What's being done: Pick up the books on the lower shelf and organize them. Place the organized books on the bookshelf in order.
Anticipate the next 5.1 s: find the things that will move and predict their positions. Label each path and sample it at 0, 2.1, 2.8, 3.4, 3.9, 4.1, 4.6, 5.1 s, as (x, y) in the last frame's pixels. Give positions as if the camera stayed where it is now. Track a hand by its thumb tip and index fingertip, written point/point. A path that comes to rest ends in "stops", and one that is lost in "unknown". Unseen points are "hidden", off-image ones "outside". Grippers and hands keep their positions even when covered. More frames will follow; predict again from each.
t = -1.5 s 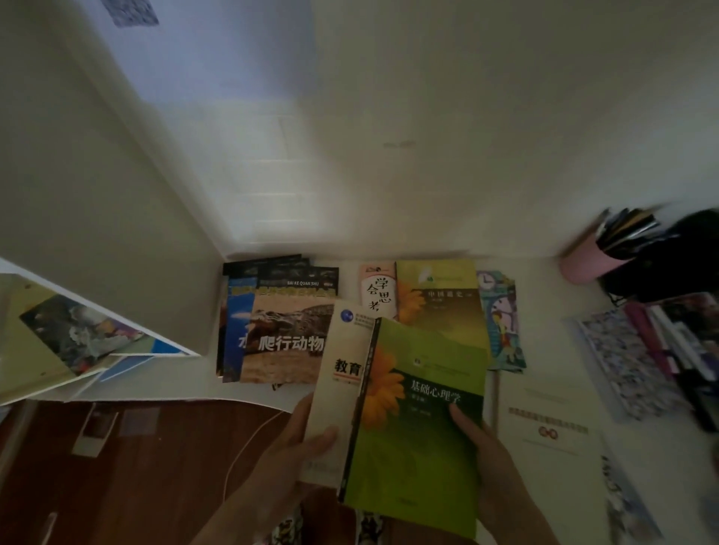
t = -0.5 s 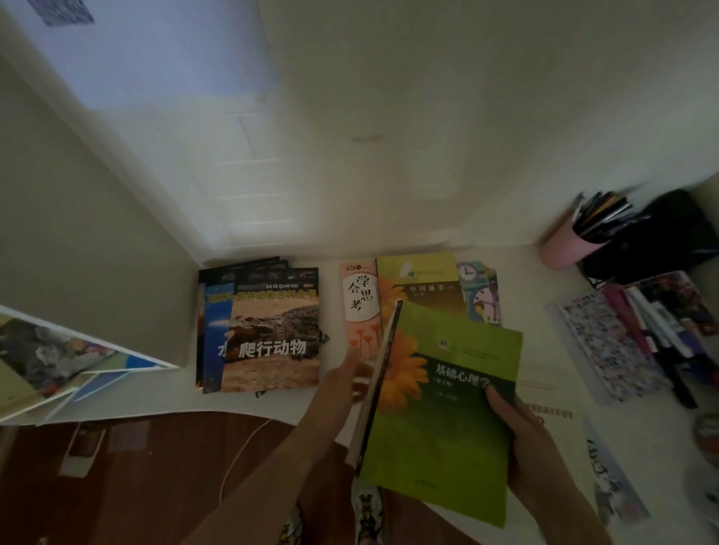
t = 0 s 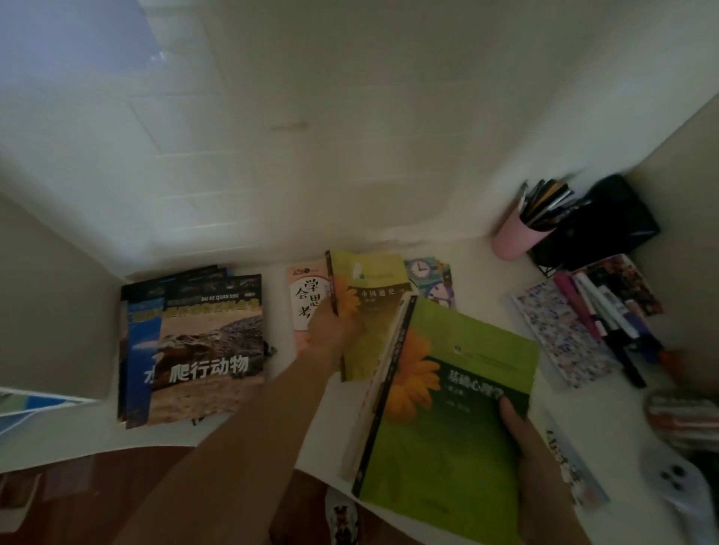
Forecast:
green psychology textbook with white-spined book: (447, 418) (378, 421) hidden hidden hidden hidden hidden hidden
cream education textbook: (368, 405) (376, 389) hidden hidden hidden hidden hidden hidden
olive history textbook: (368, 309) (365, 380) hidden hidden hidden hidden hidden hidden
left hand: (363, 301)/(351, 300) (338, 449)/(315, 392) unknown
right hand: (495, 395)/(481, 379) (377, 449)/(380, 406) unknown

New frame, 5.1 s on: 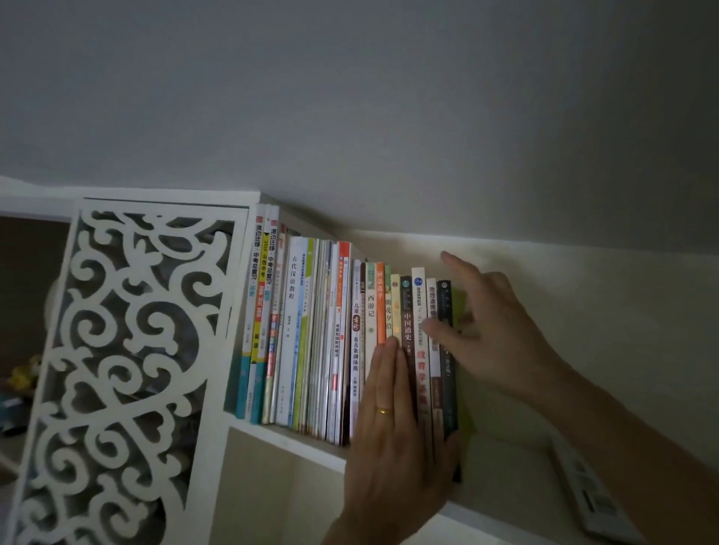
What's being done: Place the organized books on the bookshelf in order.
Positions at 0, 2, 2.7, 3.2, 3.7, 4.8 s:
green psychology textbook with white-spined book: (446, 376) (434, 306) (487, 309) (534, 314) (461, 352) (439, 374)
cream education textbook: (422, 365) (250, 405) (334, 351) (375, 324) (361, 302) (355, 332)
olive history textbook: (408, 337) (406, 320) (463, 313) (505, 322) (437, 351) (417, 369)
bunch of books with white, orange and green spines: (372, 320) (372, 320) (415, 342) (453, 350) (401, 360) (382, 307)
pale yellow book: (397, 315) (397, 315) (450, 323) (489, 330) (423, 350) (406, 358)
left hand: (459, 424)/(403, 352) (274, 382)/(255, 402) (337, 404)/(309, 338) (404, 371)/(383, 332) (381, 368)/(371, 320) (414, 432)/(397, 347)
right hand: (422, 320)/(444, 251) (343, 373)/(424, 307) (388, 361)/(478, 292) (415, 361)/(524, 296) (402, 377)/(464, 350) (420, 446)/(439, 383)

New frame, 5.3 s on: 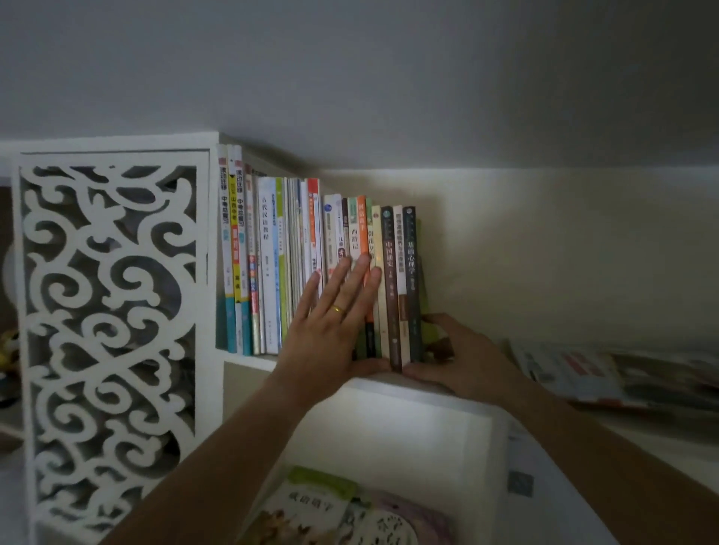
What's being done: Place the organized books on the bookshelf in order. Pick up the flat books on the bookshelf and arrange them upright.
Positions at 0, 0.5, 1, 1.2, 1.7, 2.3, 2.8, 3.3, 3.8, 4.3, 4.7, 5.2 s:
green psychology textbook with white-spined book: (411, 287) (426, 288) stops
bunch of small illustrated story booklets: hidden outside outside outside outside (659, 337) (698, 354) (655, 356) (684, 274) (689, 305) (650, 299) (496, 311)
red-edged brown and white book: (579, 376) (579, 376) (579, 376) (579, 376) (579, 376) (579, 376) (579, 376) (579, 376) (579, 376) (579, 376) (579, 376) (602, 376)
left hand: (393, 354)/(371, 270) (442, 376)/(416, 323) outside outside outside (653, 372)/(575, 344) (615, 333)/(618, 344) (639, 355)/(610, 347) (632, 290)/(622, 263) (634, 307)/(605, 270) (576, 305)/(567, 296) (454, 321)/(433, 313)
right hand: (400, 366)/(414, 312) (497, 407)/(500, 385) outside outside outside outside outside (699, 357)/(687, 346) (718, 282)/outside (697, 303)/(705, 280) (643, 326)/(665, 310) (595, 360)/(603, 335)

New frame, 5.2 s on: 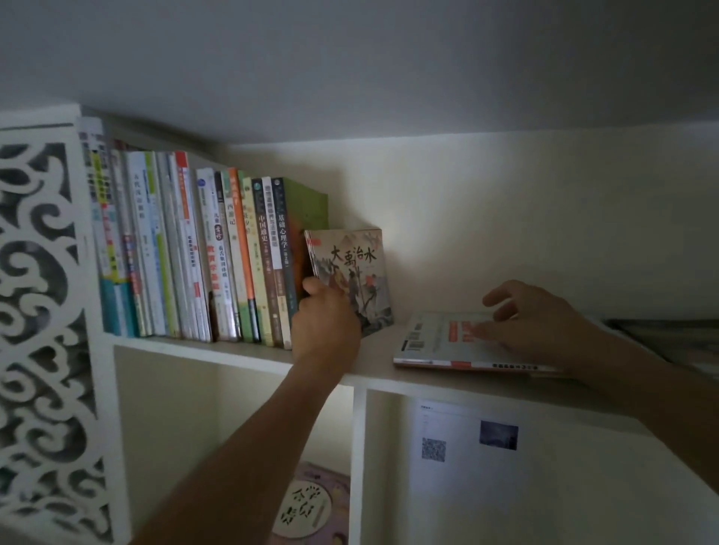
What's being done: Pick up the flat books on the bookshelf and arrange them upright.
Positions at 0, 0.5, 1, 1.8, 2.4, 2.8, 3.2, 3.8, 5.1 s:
bunch of small illustrated story booklets: (353, 281) (380, 288) (403, 278) (403, 278) (403, 278) (343, 269) (379, 255) (325, 279) (334, 281)
yellow and blue children's books: hidden hidden (561, 358) (389, 257) (347, 232) (256, 222) (310, 235) (304, 245) (319, 220)
red-edged brown and white book: (483, 343) (498, 341) (503, 297) (496, 323) (488, 349) (497, 345) stops
left hand: (340, 294)/(319, 287) (348, 294)/(332, 285) (529, 369)/(488, 335) (385, 286)/(364, 281) (334, 270)/(316, 263) (257, 275)/(228, 276) (314, 271)/(291, 279) (319, 279)/(301, 267) (454, 335)/(439, 303)
right hand: (463, 327)/(481, 302) (562, 371)/(551, 344) (570, 295)/(581, 295) unknown

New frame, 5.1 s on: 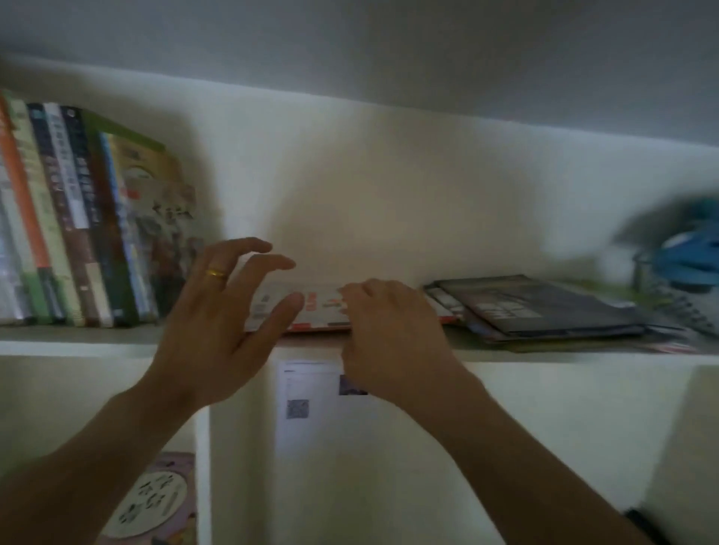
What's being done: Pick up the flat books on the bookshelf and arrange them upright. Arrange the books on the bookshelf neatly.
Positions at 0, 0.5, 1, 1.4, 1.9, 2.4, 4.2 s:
green psychology textbook with white-spined book: (95, 214) (95, 214) (95, 214) (95, 214) (95, 214) (95, 214) (124, 189)
olive history textbook: (58, 214) (58, 214) (58, 214) (58, 214) (58, 214) (58, 214) (98, 181)
yellow and blue children's books: (137, 191) (137, 191) (137, 191) (137, 191) (137, 191) (137, 191) (148, 164)
red-edged brown and white book: (326, 308) (349, 307) (356, 305) (348, 311) (340, 316) stops
bunch of animal encyclopedias with bird cover: (534, 307) (534, 307) (555, 263) (390, 298) (322, 174) (292, 205) outside
pale yellow book: (43, 214) (43, 214) (43, 214) (43, 214) (43, 214) (43, 214) (87, 202)
left hand: (293, 293)/(283, 264) (334, 331)/(310, 309) (329, 295)/(311, 317) (345, 302)/(360, 306) (279, 235)/(267, 191) (263, 235)/(256, 222) outside
right hand: (353, 332)/(347, 302) (388, 336)/(397, 291) (581, 256)/(572, 260) (352, 353)/(371, 328) (349, 216)/(347, 195) (320, 243)/(315, 232) (61, 239)/(151, 165)

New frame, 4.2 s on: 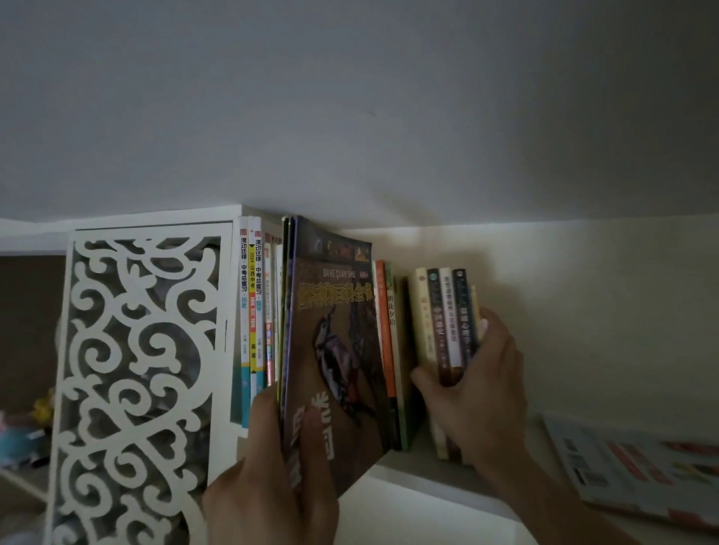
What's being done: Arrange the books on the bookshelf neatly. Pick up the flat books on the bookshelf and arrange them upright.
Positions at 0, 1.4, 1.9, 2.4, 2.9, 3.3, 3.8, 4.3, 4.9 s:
green psychology textbook with white-spined book: (458, 331) (505, 334) (454, 331) (460, 363) (466, 366) stops
olive history textbook: (439, 326) (480, 335) (434, 331) (436, 344) (449, 366) stops
yellow and blue children's books: (476, 309) hidden (469, 309) (471, 340) (476, 318) stops
red-edged brown and white book: (646, 472) (646, 472) (646, 472) (646, 472) (698, 468) (632, 385) (570, 335) (532, 267) (528, 269)
bunch of animal encyclopedias with bird cover: (331, 354) (407, 329) (397, 293) (427, 356) stops
thin cream book with red title: outside outside outside outside outside outside outside (700, 395) (675, 396)
pale yellow book: (427, 343) (455, 352) (420, 336) (421, 331) (437, 365) stops
left hand: (316, 401)/(295, 384) (410, 395)/(386, 403) (405, 365)/(400, 318) (460, 401)/(440, 340) outside/(707, 474) (705, 445)/(660, 446) (659, 400)/(646, 413) (628, 391)/(592, 361) (627, 410)/(579, 369)
right hand: (411, 375)/(478, 310) (445, 380)/(513, 314) (406, 368)/(474, 312) (485, 453)/(497, 350) outside outside outside (621, 378)/(630, 365) (654, 433)/(640, 397)

